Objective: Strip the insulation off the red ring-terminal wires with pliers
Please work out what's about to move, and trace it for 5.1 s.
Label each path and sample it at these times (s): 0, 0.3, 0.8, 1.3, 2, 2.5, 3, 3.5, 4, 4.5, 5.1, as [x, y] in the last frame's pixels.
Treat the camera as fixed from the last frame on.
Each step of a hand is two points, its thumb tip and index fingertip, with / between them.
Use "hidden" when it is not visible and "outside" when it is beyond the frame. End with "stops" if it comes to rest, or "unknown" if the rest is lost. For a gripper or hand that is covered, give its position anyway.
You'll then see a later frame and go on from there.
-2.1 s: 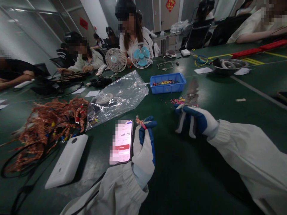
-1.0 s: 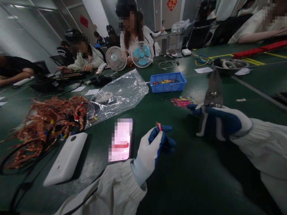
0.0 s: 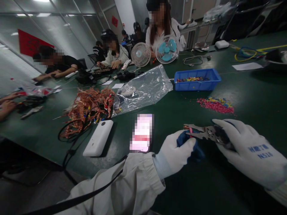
red-sleeved copper ring-terminal wire: [190, 130] [189, 129] [187, 130] [187, 130] [187, 131] [189, 132] [196, 135] [190, 131] [189, 130] [187, 130] [190, 130]
left hand: [195, 137]/[197, 141] [195, 136]/[194, 143] [194, 135]/[195, 138] [193, 135]/[194, 139] [192, 135]/[192, 140] [196, 137]/[194, 145] [200, 143]/[203, 146] [195, 137]/[196, 144] [194, 136]/[194, 142] [195, 135]/[192, 143] [195, 136]/[198, 139]
right hand: [219, 140]/[213, 122] [215, 139]/[213, 124] [213, 136]/[212, 127] [213, 136]/[214, 132] [214, 134]/[214, 132] [218, 137]/[219, 139] unknown

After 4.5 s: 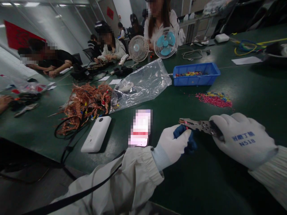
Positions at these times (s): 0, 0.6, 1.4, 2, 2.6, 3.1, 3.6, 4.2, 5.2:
metal wire-stripping pliers: [206, 127] [209, 127] [207, 126] [208, 128] [207, 127] [218, 123] [224, 127] [218, 131] [241, 143]
red-sleeved copper ring-terminal wire: [186, 125] [189, 125] [188, 126] [188, 125] [187, 126] [190, 125] [193, 127] [197, 131] [214, 151]
left hand: [193, 129]/[191, 137] [194, 130]/[196, 134] [193, 131]/[191, 139] [193, 128]/[194, 136] [191, 130]/[192, 135] [193, 130]/[196, 136] unknown
right hand: [213, 130]/[211, 127] [216, 132]/[210, 117] [214, 129]/[214, 127] [215, 132]/[211, 119] [214, 130]/[213, 127] [224, 128]/[216, 114] [231, 130]/[218, 113] [224, 133]/[211, 116] [237, 148]/[224, 142]

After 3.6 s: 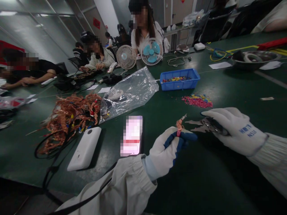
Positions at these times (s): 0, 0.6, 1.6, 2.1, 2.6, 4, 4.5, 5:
metal wire-stripping pliers: [209, 125] [204, 130] [222, 140] [230, 153] [213, 130] hidden [188, 136] [239, 95]
red-sleeved copper ring-terminal wire: [180, 130] [183, 134] [199, 150] [209, 170] [185, 131] [165, 118] [153, 119] [170, 123]
right hand: [214, 128]/[202, 114] [209, 132]/[196, 117] [219, 144]/[210, 140] [220, 141]/[210, 130] [221, 133]/[207, 128] unknown

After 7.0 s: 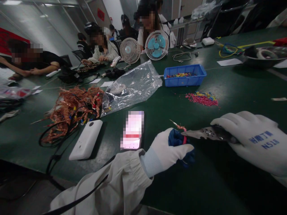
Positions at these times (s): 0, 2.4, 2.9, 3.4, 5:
metal wire-stripping pliers: [210, 133] hidden [211, 125] [207, 126] [231, 151]
red-sleeved copper ring-terminal wire: [185, 135] [179, 124] [181, 126] [177, 125] [202, 154]
left hand: [199, 146]/[186, 139] [184, 130]/[186, 128] [189, 131]/[189, 133] [183, 128]/[189, 130] [186, 158]/[190, 154]

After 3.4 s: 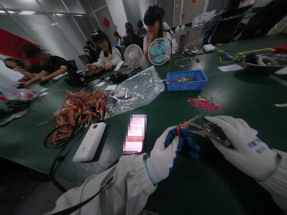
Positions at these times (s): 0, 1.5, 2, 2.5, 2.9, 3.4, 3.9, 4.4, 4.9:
metal wire-stripping pliers: [210, 130] [235, 157] [232, 141] [231, 130] [205, 131] [211, 129] [213, 129] [217, 127] [214, 132]
red-sleeved copper ring-terminal wire: [179, 129] [205, 159] [199, 143] [182, 128] [178, 128] [181, 128] [182, 130] [184, 127] [187, 129]
left hand: [186, 132]/[192, 134] [189, 163]/[193, 159] [184, 150]/[197, 144] [190, 134]/[193, 135] [189, 132]/[185, 134] [186, 139]/[185, 135] [186, 140]/[187, 135] [185, 139]/[185, 129] [183, 140]/[187, 130]
right hand: [212, 137]/[205, 119] [232, 161]/[220, 150] unknown

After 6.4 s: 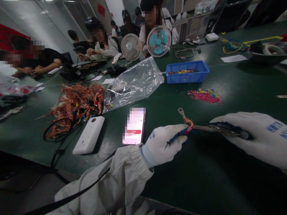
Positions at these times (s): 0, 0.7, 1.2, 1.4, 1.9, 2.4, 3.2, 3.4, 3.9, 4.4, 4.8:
metal wire-stripping pliers: [217, 128] [210, 121] [204, 120] [204, 121] [197, 122] stops
red-sleeved copper ring-terminal wire: [190, 125] [179, 120] [179, 120] [180, 121] [177, 122] stops
left hand: [185, 138]/[190, 129] [191, 127]/[188, 127] [191, 127]/[184, 128] [191, 128]/[185, 129] [189, 126]/[182, 133] [186, 123]/[181, 134] [189, 127]/[182, 137] [189, 127]/[182, 138] [188, 127]/[182, 136] [188, 125]/[182, 134] [189, 126]/[182, 136]
right hand: [222, 132]/[210, 125] [214, 126]/[210, 110] [207, 125]/[208, 108] [206, 126]/[208, 109] [201, 127]/[202, 113] [202, 128]/[201, 112] [203, 128]/[202, 121] [204, 127]/[202, 121] [204, 125]/[204, 123] [202, 127]/[200, 112] [202, 127]/[203, 119]

